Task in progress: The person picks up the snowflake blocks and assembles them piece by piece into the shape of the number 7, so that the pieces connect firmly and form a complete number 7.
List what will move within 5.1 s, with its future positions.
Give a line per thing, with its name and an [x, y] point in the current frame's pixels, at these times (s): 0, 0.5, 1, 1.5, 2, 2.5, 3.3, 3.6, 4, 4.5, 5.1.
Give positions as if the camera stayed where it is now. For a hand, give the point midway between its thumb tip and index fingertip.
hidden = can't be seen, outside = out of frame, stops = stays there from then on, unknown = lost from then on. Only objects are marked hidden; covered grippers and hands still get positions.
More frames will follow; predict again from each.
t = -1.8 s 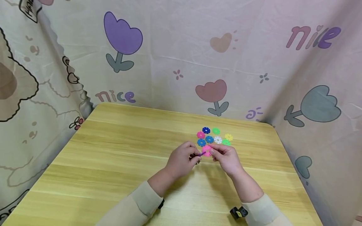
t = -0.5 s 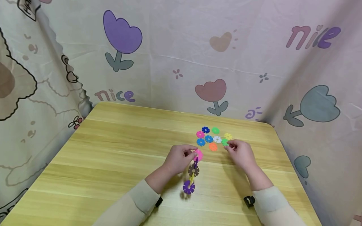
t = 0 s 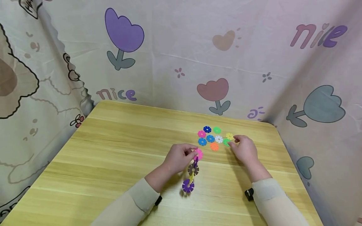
yellow snowflake block: [230, 136] [230, 136] [229, 135] [230, 134] [228, 134] [224, 136] [212, 144] [208, 146] [205, 148] stops
right hand: [230, 140] [230, 137] [229, 136] [230, 136] [230, 133] [225, 135] [213, 146] [210, 149] [206, 151] stops

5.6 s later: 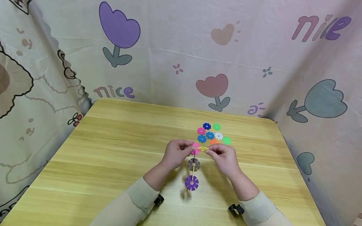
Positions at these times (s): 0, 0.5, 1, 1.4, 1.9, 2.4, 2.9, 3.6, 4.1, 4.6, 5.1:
pink snowflake block: [196, 149] [196, 149] [190, 149] [186, 149] stops
green snowflake block: [227, 141] [227, 141] [227, 141] [227, 141] [227, 141] [226, 141] [227, 139] [225, 141] [223, 145] [220, 145] [212, 150]
right hand: [204, 152] [204, 152] [203, 153] [218, 145] [229, 137] [227, 138] [225, 141] [225, 140] [222, 143] [217, 146] [209, 149]

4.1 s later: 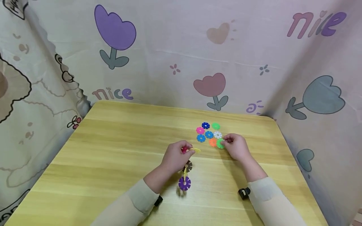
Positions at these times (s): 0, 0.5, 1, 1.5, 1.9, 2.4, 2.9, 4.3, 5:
green snowflake block: [221, 144] [217, 144] [209, 149] [207, 150] [204, 151] [203, 151] [202, 151] [200, 152] [199, 155]
right hand: [220, 142] [215, 145] [207, 148] [205, 149] [203, 150] [202, 151] [202, 150] [217, 144] [212, 146]

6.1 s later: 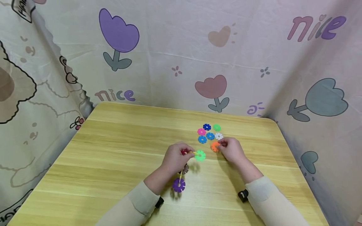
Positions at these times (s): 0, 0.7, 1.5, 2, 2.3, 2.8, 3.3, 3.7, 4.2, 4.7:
purple, yellow and brown snowflake block chain: [184, 169] [184, 167] [185, 167] [185, 168] [185, 168] [184, 168] [179, 177] [178, 182] stops
green snowflake block: [200, 156] [199, 153] [199, 153] [199, 153] [200, 154] [199, 153] [200, 150] [194, 151] [191, 151] [191, 152]
orange snowflake block: [215, 146] [213, 149] [208, 153] [208, 153] [208, 154] [207, 153] [207, 151] [204, 152] stops
left hand: [191, 155] [190, 153] [190, 153] [191, 153] [191, 153] [191, 152] [195, 150] [199, 153] [197, 153] [196, 154]
right hand: [215, 146] [213, 151] [208, 155] [207, 155] [207, 155] [206, 156] [207, 154] [203, 155] [216, 147] [221, 138]

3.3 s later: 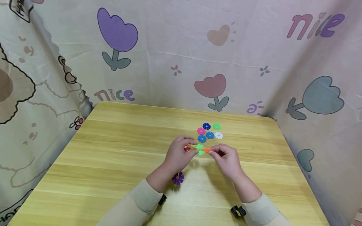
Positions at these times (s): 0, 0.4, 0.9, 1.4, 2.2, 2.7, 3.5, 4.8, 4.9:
purple, yellow and brown snowflake block chain: [179, 176] [178, 181] [177, 182] [176, 182] [173, 185] [173, 185] [171, 181] stops
green snowflake block: [200, 149] [194, 151] [191, 150] [191, 151] [190, 154] [191, 154] [186, 149] stops
orange snowflake block: [206, 150] [204, 151] [201, 151] [202, 152] [200, 156] [200, 156] [196, 151] stops
white snowflake block: [219, 136] [219, 136] [219, 136] [219, 136] [217, 135] [218, 136] [215, 137] [204, 149] [204, 150]
left hand: [195, 149] [199, 152] [196, 152] [196, 153] [195, 157] [195, 158] [191, 152] stops
right hand: [206, 153] [203, 154] [215, 146] [220, 137] [216, 136] [218, 136] [214, 136] [204, 149] [203, 149]

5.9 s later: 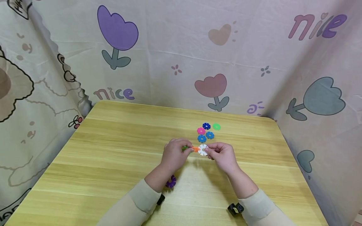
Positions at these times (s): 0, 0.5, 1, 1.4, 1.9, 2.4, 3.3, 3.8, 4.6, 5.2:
right hand: [203, 150] [202, 149] [202, 149] [202, 149] [200, 149] [212, 139] [219, 129] [219, 127] [215, 126] [215, 126]

